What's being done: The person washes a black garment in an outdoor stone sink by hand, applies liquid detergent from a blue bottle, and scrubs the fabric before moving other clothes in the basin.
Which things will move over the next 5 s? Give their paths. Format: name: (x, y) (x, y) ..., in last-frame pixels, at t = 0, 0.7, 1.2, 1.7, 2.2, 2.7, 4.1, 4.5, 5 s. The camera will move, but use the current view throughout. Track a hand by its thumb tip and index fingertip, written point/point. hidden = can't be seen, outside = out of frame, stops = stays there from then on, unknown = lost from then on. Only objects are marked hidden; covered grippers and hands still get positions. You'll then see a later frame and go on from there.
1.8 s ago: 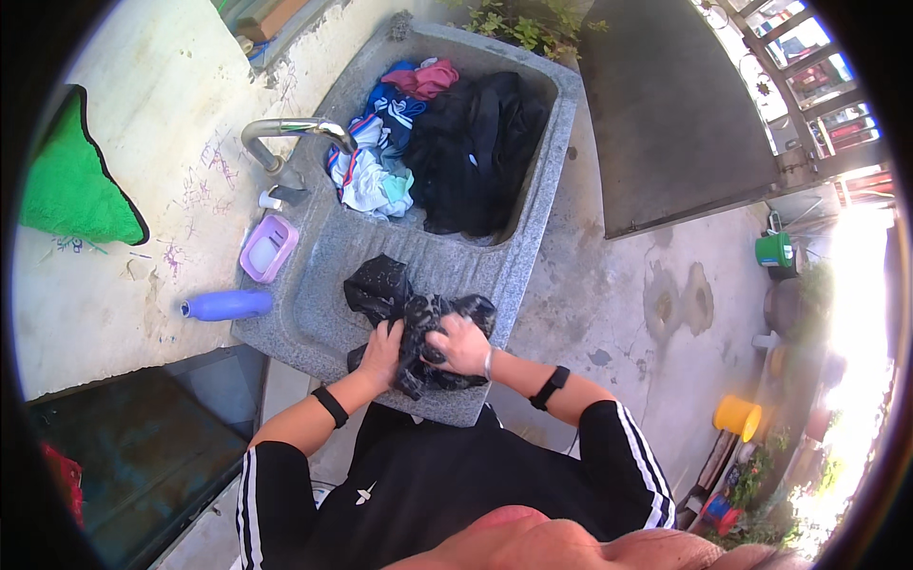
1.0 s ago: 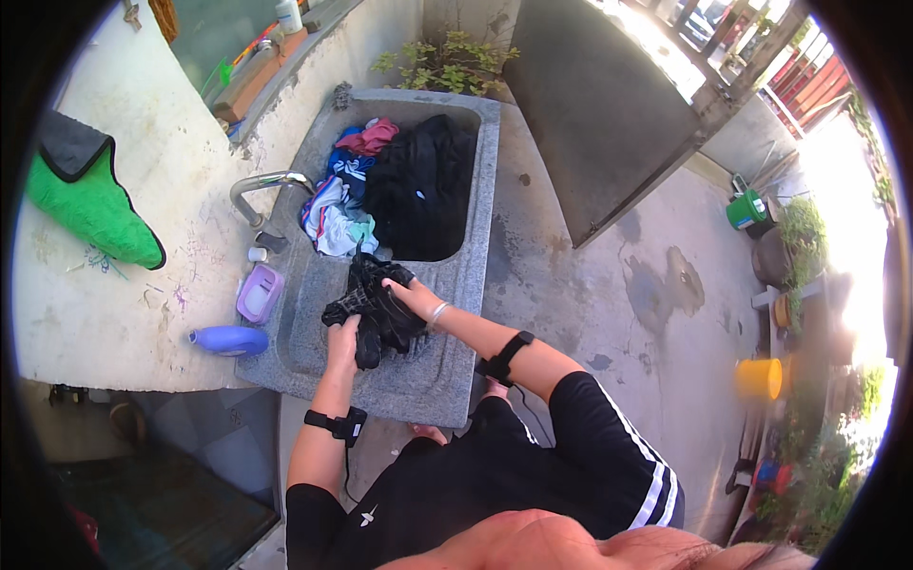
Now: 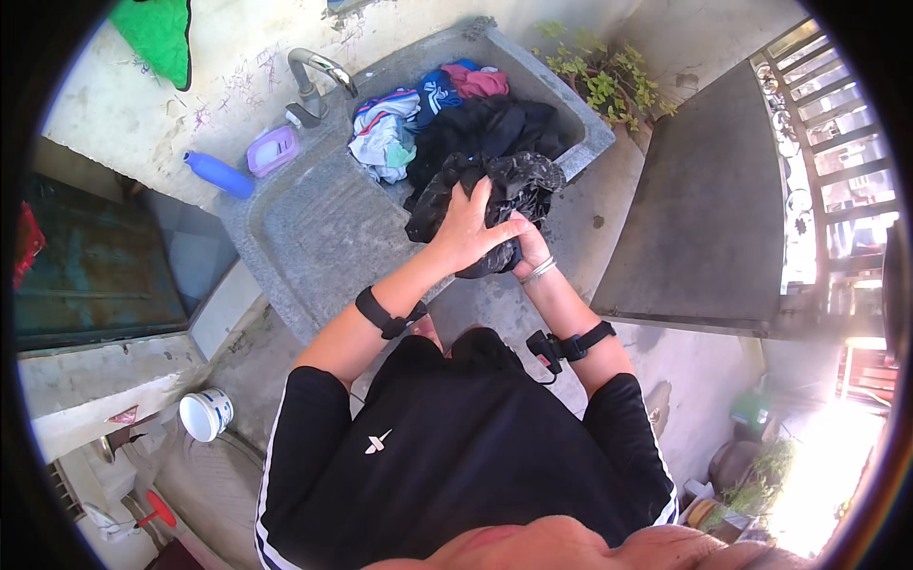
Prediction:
wet soapy black garment: (488, 207) (492, 42) (467, 54) stops
small matte black garment: (445, 145) (445, 145) (445, 189) (446, 183) (423, 139) (305, 196) (316, 212) stops
large shiny black garment: (514, 125) (514, 125) (514, 125) (514, 125) (514, 125) (503, 153) (578, 66) (482, 123) (517, 155)
left hand: (520, 226)/(489, 172) (415, 221)/(409, 218) (408, 229)/(402, 226) (458, 211)/(429, 169) (418, 155)/(402, 140) (253, 212)/(254, 201) (307, 250)/(300, 222) (445, 158)/(415, 150) (510, 141)/(516, 132)
right hand: (508, 209)/(490, 203) (502, 43)/(502, 56) (440, 165)/(436, 152) (456, 183)/(451, 165) (438, 96)/(431, 77) (512, 172)/(491, 140) (671, 12)/(663, 3) (528, 85)/(515, 78) (543, 148)/(544, 119)

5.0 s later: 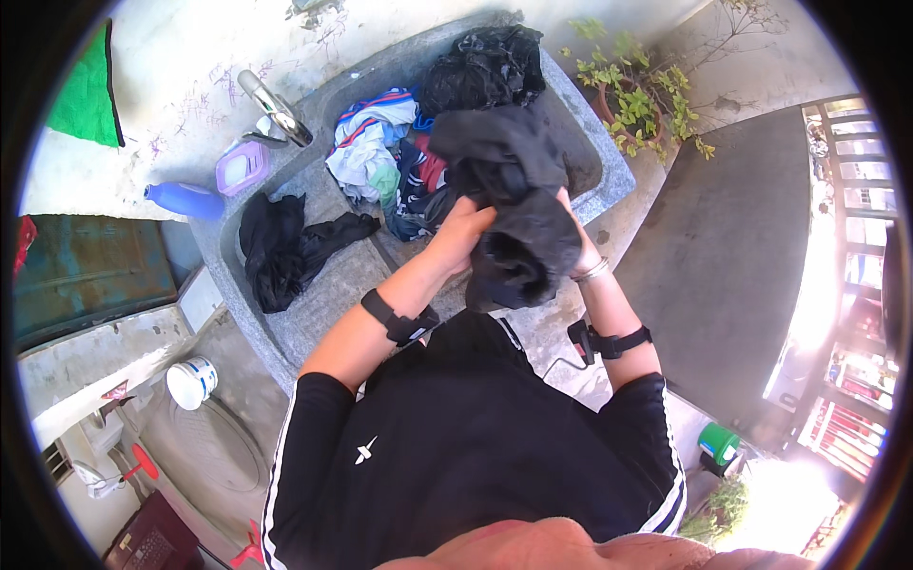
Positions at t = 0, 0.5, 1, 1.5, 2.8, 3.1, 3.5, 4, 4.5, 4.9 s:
large shiny black garment: (511, 207) (577, 91) (466, 60) (441, 87) stops
pink shirt with white trim: hidden hidden (442, 157) (443, 165) (528, 75) (456, 121) (494, 94) (395, 193) (355, 244) (347, 249)
pink shorts: (431, 164) (431, 164) (431, 164) (474, 153) (496, 203) (493, 207) (493, 207) (493, 207) (485, 215) (475, 198)
left hand: (498, 207)/(511, 190) (399, 223)/(402, 215) (385, 264)/(388, 260) (390, 288)/(389, 282) (468, 198)/(431, 148) (450, 197)/(452, 197) (447, 221)/(435, 199) (353, 174)/(377, 160) (262, 273)/(276, 255) (264, 296)/(254, 288)
right hand: (540, 213)/(550, 171) (666, 30)/(647, 15) outside (474, 177)/(485, 138) (637, 30)/(615, 20) (545, 65)/(541, 70) (616, 29)/(592, 23) (481, 145)/(477, 122) (501, 207)/(501, 184) (503, 155)/(502, 157)

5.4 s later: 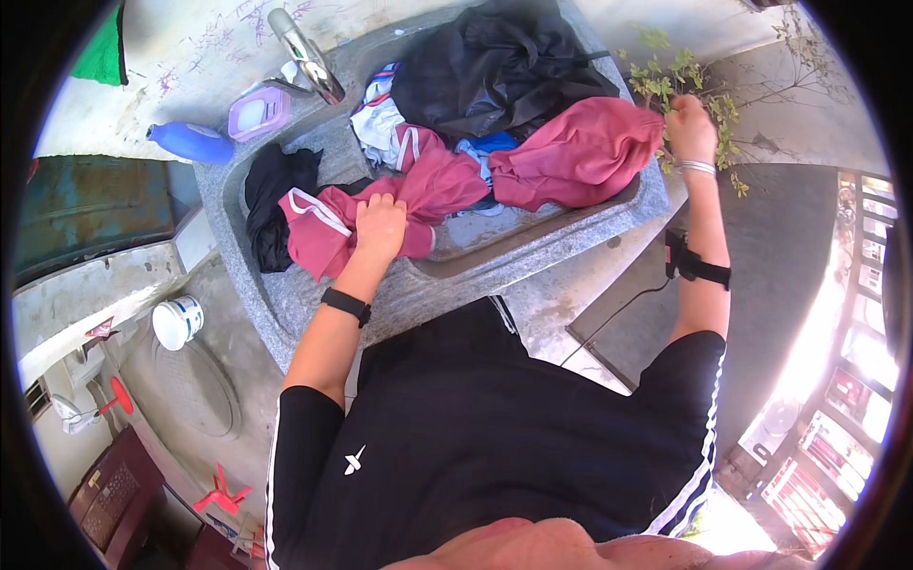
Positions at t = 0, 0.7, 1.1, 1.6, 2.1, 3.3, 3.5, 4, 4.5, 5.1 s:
wet soapy black garment: hidden hidden hidden hidden hidden hidden hidden (550, 88) (522, 111) (531, 132)
large shiny black garment: (499, 74) (499, 74) (499, 74) (499, 74) (499, 74) (515, 72) (538, 109) (504, 166) (502, 180) (502, 180)
pink shirt with white trim: (382, 207) (336, 242) (275, 270) stops
pink shorts: (578, 154) (559, 136) stops
navy jersey with white stripes: (478, 164) (441, 183) (383, 149) (365, 202) (378, 199) (369, 241) stops
pale blue and mint garment: (402, 141) (402, 141) (446, 175) (476, 199) (379, 133) (342, 199) stops
bright blue cloth: (494, 142) (494, 142) (494, 142) (494, 142) (494, 142) (494, 142) (494, 142) (494, 142) (474, 65) (478, 130)
left hand: (404, 222)/(400, 201) (276, 310)/(259, 290) (400, 206)/(370, 181) (341, 226)/(340, 210) (388, 206)/(358, 175) (318, 265)/(313, 248) (315, 272)/(312, 255) stops
right hand: (669, 109)/(670, 105) (459, 186)/(458, 182) (371, 184)/(363, 171) (474, 189)/(472, 179) (369, 141)/(386, 140) (552, 111)/(550, 111) (593, 196)/(588, 187) (504, 169)/(514, 156) (494, 138)/(481, 104) (543, 179)/(536, 165)

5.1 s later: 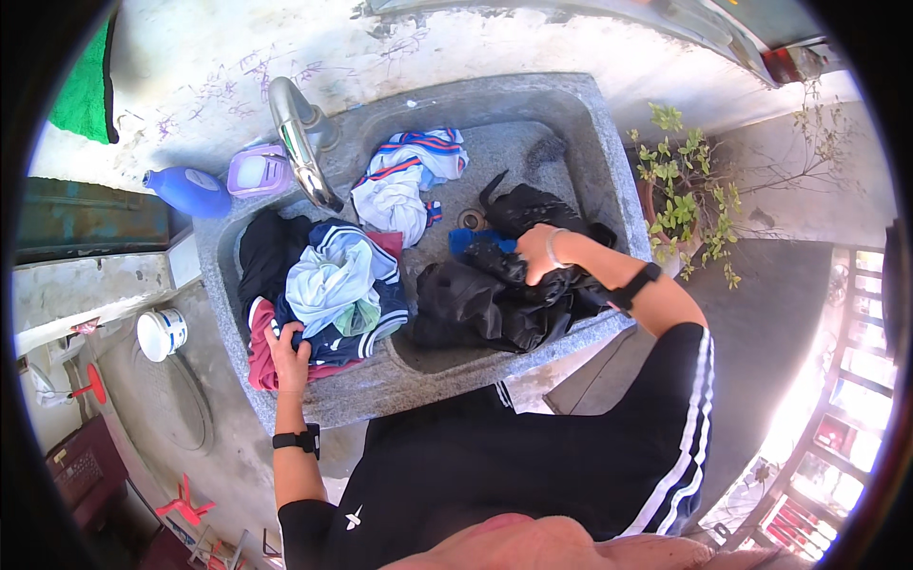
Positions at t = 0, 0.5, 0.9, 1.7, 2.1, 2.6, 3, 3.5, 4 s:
wet soapy black garment: (531, 235) (545, 222) (560, 203) stops
large shiny black garment: (492, 302) (492, 302) (492, 302) (492, 302) (492, 302) (492, 302) (489, 264) (367, 264) (367, 264)
small grey scrubbing rag: (545, 148) (545, 148) (539, 150) (674, 50) outside outside outside stops
white garment: (391, 204) (391, 204) (391, 204) (391, 204) (391, 204) (391, 204) (391, 204) (380, 211) (468, 211)
bright blue cloth: (478, 239) (528, 191) (516, 173) (516, 173) (516, 173) (516, 173) (516, 173) hidden hidden
right hand: (536, 277)/(531, 259) (531, 247)/(539, 209) (545, 155)/(538, 142) (669, 60)/(668, 41) (680, 1)/outside (542, 195)/(535, 149) (495, 231)/(488, 228) (411, 197)/(403, 179) (495, 188)/(499, 183)

